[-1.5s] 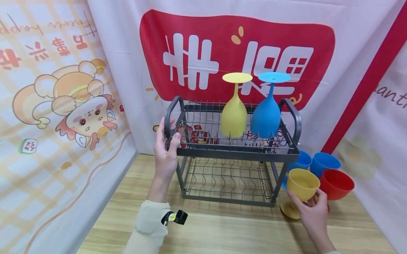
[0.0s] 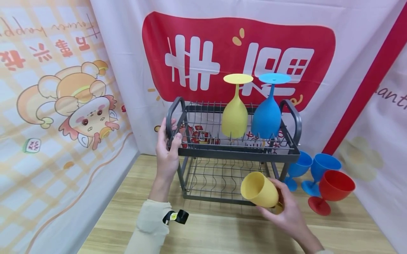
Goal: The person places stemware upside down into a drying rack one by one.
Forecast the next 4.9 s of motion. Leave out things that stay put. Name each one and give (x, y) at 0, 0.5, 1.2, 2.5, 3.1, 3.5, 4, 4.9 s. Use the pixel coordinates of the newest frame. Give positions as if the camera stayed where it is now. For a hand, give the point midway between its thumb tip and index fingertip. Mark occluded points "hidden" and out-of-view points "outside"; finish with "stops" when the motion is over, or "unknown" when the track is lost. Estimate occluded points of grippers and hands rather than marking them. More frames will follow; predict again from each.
golden yellow plastic goblet: (263, 193) (251, 189) (240, 198) (237, 197) (240, 194) (237, 196) (239, 198) (249, 201)
left hand: (171, 125) (171, 125) (167, 132) (229, 195) (227, 197) (232, 202) (234, 205) (159, 151)
right hand: (260, 191) (244, 190) (234, 198) (233, 199) (237, 201) (236, 200) (232, 200) (242, 200)

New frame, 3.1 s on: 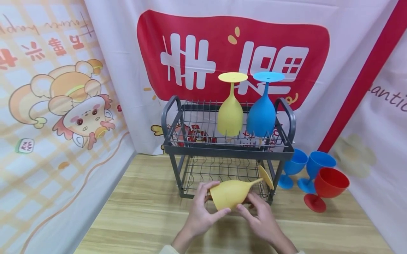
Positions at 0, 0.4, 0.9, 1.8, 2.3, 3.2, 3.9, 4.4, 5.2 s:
golden yellow plastic goblet: (236, 193) (233, 194) (235, 196) (245, 199) (279, 199) (334, 141) (276, 111) (242, 107) (195, 102)
left hand: (222, 196) (228, 200) (230, 203) (154, 150) (166, 125) stops
right hand: (233, 200) (232, 199) (228, 199) (238, 198) (271, 195) (322, 142) (267, 113) (236, 109) (189, 105)

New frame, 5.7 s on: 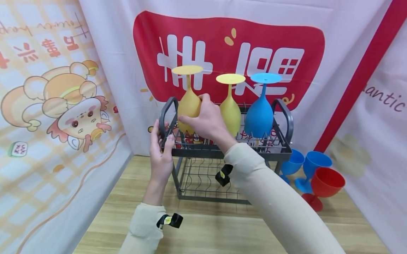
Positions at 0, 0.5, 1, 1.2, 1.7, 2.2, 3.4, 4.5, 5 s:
right hand: (185, 110) (187, 117) (187, 116) (188, 115) (189, 110) (190, 109) (257, 147) (336, 178) (329, 183)

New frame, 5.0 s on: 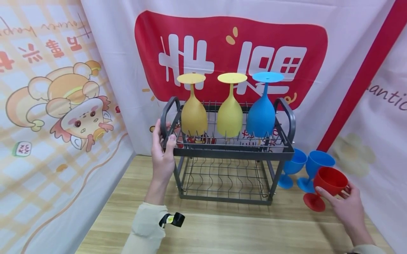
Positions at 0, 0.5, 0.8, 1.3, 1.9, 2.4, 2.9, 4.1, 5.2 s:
red plastic goblet: (328, 186) (326, 185) (326, 186) (324, 191) (303, 193) (283, 190) (266, 189) (247, 193) (240, 184)
left hand: (164, 127) (164, 127) (164, 127) (164, 127) (164, 133) (164, 152) (182, 170) (229, 185) (219, 180)
right hand: (331, 182) (324, 181) (323, 180) (320, 184) (294, 188) (275, 188) (256, 189) (237, 193) (242, 199)

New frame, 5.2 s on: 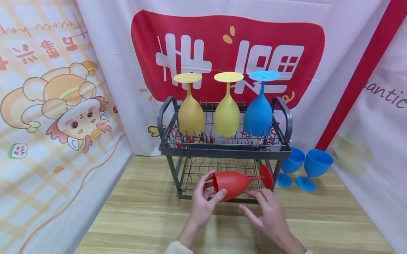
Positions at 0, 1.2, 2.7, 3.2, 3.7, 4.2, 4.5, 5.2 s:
red plastic goblet: (237, 183) (238, 192) (246, 197) (249, 183) (250, 176) (249, 170) (249, 167) (247, 166)
left hand: (217, 179) (231, 197) (178, 181) stops
right hand: (240, 199) (233, 190) (242, 193) (245, 180) (246, 174) (246, 169) (245, 166) (246, 165)

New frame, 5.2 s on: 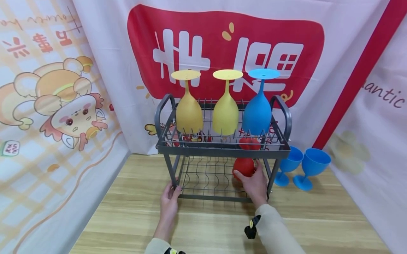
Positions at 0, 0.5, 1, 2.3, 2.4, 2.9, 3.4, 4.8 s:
blue plastic goblet: (289, 163) (289, 163) (289, 163) (289, 163) (289, 163) (288, 162) (289, 167) (286, 191)
right hand: (244, 164) (245, 170) (260, 188) (287, 166) (287, 165) (288, 161) (288, 165) (284, 188)

